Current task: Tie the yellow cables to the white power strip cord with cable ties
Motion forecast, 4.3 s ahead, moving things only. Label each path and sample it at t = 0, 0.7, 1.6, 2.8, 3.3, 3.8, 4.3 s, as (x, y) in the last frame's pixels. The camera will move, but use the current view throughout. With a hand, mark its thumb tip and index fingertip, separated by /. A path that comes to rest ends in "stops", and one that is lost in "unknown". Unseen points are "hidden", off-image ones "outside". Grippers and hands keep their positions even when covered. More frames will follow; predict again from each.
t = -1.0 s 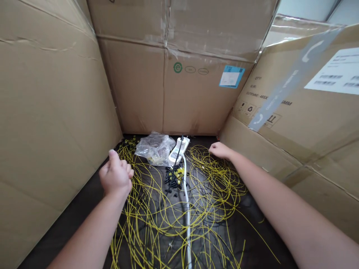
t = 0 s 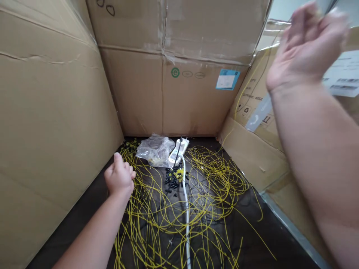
thin yellow cable: (242, 96) (203, 179) (199, 215) (155, 163) (182, 125) (193, 172) (211, 196)
left hand: (120, 152)/(121, 170) (169, 167)/(176, 209) (182, 148)/(187, 148) (131, 80)/(132, 81) (169, 119)/(172, 126) (205, 164)/(205, 175) (207, 212)/(206, 223)
right hand: (329, 17)/(276, 31) (216, 169)/(215, 174) outside outside (195, 170)/(196, 156) (198, 188)/(188, 167) (208, 180)/(203, 167)

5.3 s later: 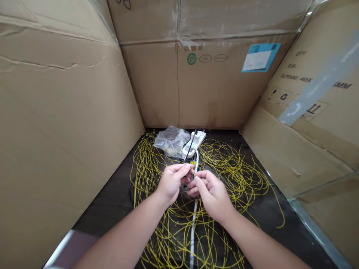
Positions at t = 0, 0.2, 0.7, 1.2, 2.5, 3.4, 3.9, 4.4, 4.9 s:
thin yellow cable: (192, 176) (190, 178) (196, 188) (195, 184) (203, 181) (194, 182) (192, 184) (190, 183) (187, 193)
left hand: (190, 166)/(194, 167) (188, 166)/(193, 170) (199, 193)/(202, 200) (197, 180)/(199, 187) (201, 184)/(203, 190) (197, 176)/(199, 183) (196, 175)/(198, 181) (196, 175)/(198, 179) (197, 178)/(199, 183)
right hand: (195, 178)/(193, 179) (189, 186)/(189, 190) (198, 179)/(196, 183) (199, 175)/(199, 182) (211, 166)/(213, 175) (198, 173)/(194, 177) (198, 174)/(195, 177) (199, 174)/(200, 179) (198, 175)/(194, 177)

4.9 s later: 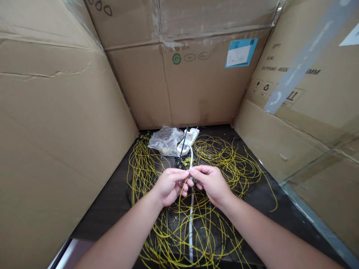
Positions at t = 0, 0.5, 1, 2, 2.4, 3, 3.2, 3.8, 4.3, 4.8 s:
thin yellow cable: (182, 188) (177, 192) (175, 197) (171, 206) (171, 206) (171, 203) (170, 202) (169, 195) (177, 194) (176, 194)
left hand: (190, 173)/(193, 177) (191, 174)/(192, 178) (194, 177)/(193, 183) (179, 200)/(185, 204) (181, 199)/(187, 201) (181, 195)/(187, 198) (182, 195)/(185, 199) (184, 175)/(186, 178) (190, 176)/(192, 180) (190, 177)/(192, 181)
right hand: (190, 169)/(187, 173) (191, 168)/(190, 171) (193, 167)/(195, 176) (177, 155)/(175, 156) (175, 161)/(174, 159) (180, 151)/(176, 150) (181, 145)/(171, 143) (198, 178)/(194, 165) (200, 172)/(196, 166) (198, 170)/(197, 169)

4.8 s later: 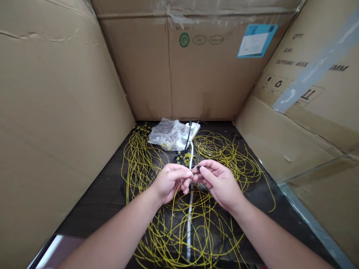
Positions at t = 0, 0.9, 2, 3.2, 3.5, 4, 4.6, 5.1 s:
right hand: (201, 168)/(199, 166) (203, 173)/(195, 168) (201, 174)/(197, 170) (202, 171)/(197, 168) (201, 171)/(196, 168) (202, 171)/(196, 168) (202, 172)/(196, 168) (200, 175)/(192, 171)

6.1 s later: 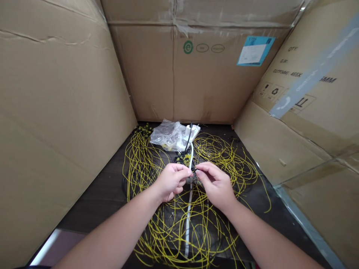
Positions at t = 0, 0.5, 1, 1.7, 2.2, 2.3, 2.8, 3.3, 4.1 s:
thin yellow cable: (179, 191) (180, 190) (182, 188) (184, 186) (183, 186) (184, 187) (194, 106) (173, 145) (211, 138)
left hand: (194, 171)/(192, 176) (193, 170)/(191, 175) (194, 172)/(191, 177) (194, 173)/(191, 180) (196, 171)/(198, 175) (197, 171)/(197, 175) (141, 119)/(141, 122) (182, 133)/(181, 143) (149, 156)/(148, 162)
right hand: (198, 172)/(195, 170) (199, 170)/(196, 168) (196, 171)/(194, 169) (197, 172)/(194, 170) (195, 173)/(191, 171) (197, 172)/(194, 172) (254, 87)/(257, 90) (172, 130)/(171, 131) (236, 125)/(238, 125)

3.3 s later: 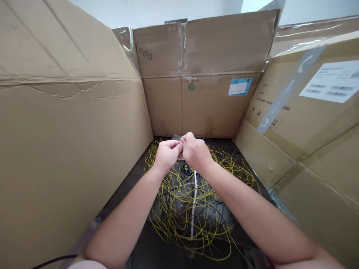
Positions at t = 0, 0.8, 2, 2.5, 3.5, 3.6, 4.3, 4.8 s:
thin yellow cable: (182, 151) (209, 148) (197, 177) (196, 177) (196, 180) (197, 179) (197, 176) (201, 178)
small black cable tie piece: hidden hidden (197, 169) (196, 168) (198, 170) (198, 169) (198, 170) (201, 176)
left hand: (187, 144)/(187, 150) (167, 158)/(167, 162) (196, 169)/(200, 165) (196, 169)/(199, 170) (197, 170)/(200, 170) (197, 170)/(201, 171) (198, 170)/(200, 169) (201, 175)/(203, 175)
right hand: (181, 142)/(181, 143) (230, 139)/(232, 139) (199, 167)/(199, 174) (200, 172)/(195, 165) (201, 171)/(200, 173) (201, 171)/(200, 173) (201, 171)/(200, 174) (206, 163)/(205, 165)

